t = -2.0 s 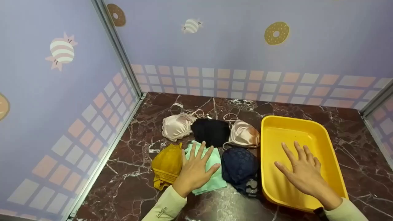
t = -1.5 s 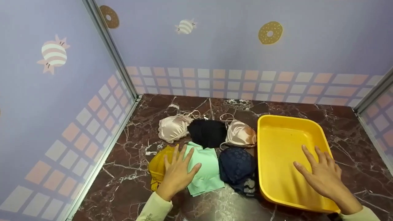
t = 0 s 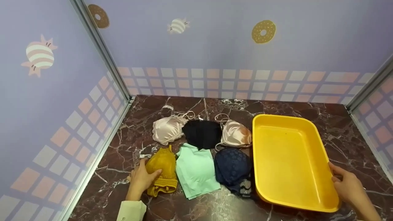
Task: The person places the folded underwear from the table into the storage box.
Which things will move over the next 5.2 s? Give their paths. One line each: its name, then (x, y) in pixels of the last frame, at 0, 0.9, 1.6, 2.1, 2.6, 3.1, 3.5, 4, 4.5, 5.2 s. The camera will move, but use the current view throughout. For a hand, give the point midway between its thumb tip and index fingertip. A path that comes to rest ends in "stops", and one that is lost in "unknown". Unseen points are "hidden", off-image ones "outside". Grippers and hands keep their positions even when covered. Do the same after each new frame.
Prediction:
mustard yellow bra: (163, 170) (160, 168) (157, 161) (183, 152) (218, 149) (252, 152) (273, 158) (294, 159) (287, 179) (284, 179)
left hand: (152, 162) (152, 156) (147, 154) (173, 147) (208, 143) (243, 144) (265, 147) (284, 149) (278, 167) (256, 160)
right hand: (329, 168) (329, 168) (329, 167) (329, 168) (325, 165) (322, 155) (321, 152) stops

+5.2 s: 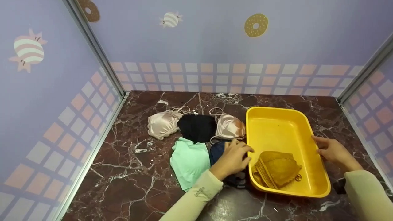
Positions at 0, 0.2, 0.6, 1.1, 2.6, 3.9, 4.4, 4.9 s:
mint green bra: (190, 162) (190, 162) (190, 162) (190, 162) (193, 154) (228, 138) (274, 149) (287, 164)
left hand: (250, 152) (235, 148) (197, 140) (180, 147) (185, 142) (215, 127) (261, 135) (283, 149)

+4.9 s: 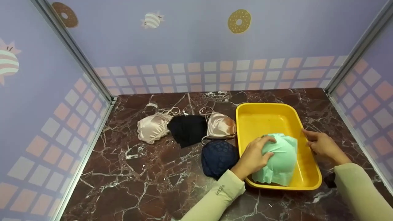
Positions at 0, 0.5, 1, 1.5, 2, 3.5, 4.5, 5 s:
mint green bra: (278, 159) (275, 164) (268, 165) stops
navy lace bra: (219, 158) (219, 158) (219, 158) (219, 158) (215, 161) (219, 161) (206, 141) (214, 134)
left hand: (273, 145) (267, 152) (249, 142) (216, 135) (210, 145) (214, 145) (200, 134) (209, 129)

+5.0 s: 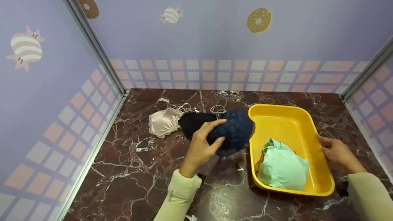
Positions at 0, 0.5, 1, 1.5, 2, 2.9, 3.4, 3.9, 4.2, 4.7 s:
navy lace bra: (232, 132) (293, 133) (300, 150) (292, 166) (294, 167) (290, 167) stops
left hand: (224, 127) (271, 135) (292, 145) (281, 154) (280, 154) (234, 126) (226, 124) (224, 122) (227, 119) (229, 120)

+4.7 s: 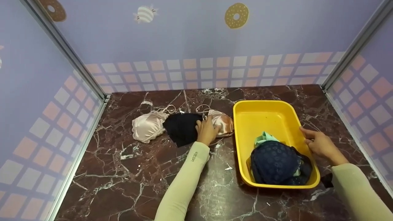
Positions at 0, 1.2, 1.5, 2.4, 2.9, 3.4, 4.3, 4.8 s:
champagne and bronze satin bra: (220, 123) (224, 99) (238, 90) (308, 79) (284, 106) (255, 120) (261, 123) (252, 125)
left hand: (214, 119) (213, 97) (222, 89) (282, 76) (268, 100) (249, 114) (251, 121) (212, 110)

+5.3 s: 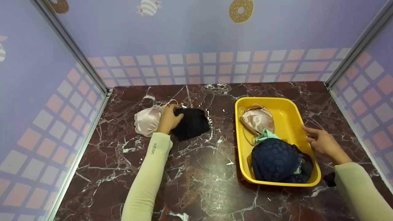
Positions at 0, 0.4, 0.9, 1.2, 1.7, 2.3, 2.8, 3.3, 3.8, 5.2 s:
black bra: (191, 123) (192, 123) (194, 121) (195, 122) (197, 123) (210, 110) (240, 97) (264, 105) (259, 116) (255, 118)
left hand: (180, 108) (185, 113) (188, 114) (191, 115) (192, 113) (203, 99) (230, 88) (256, 96) (251, 108) (187, 101)

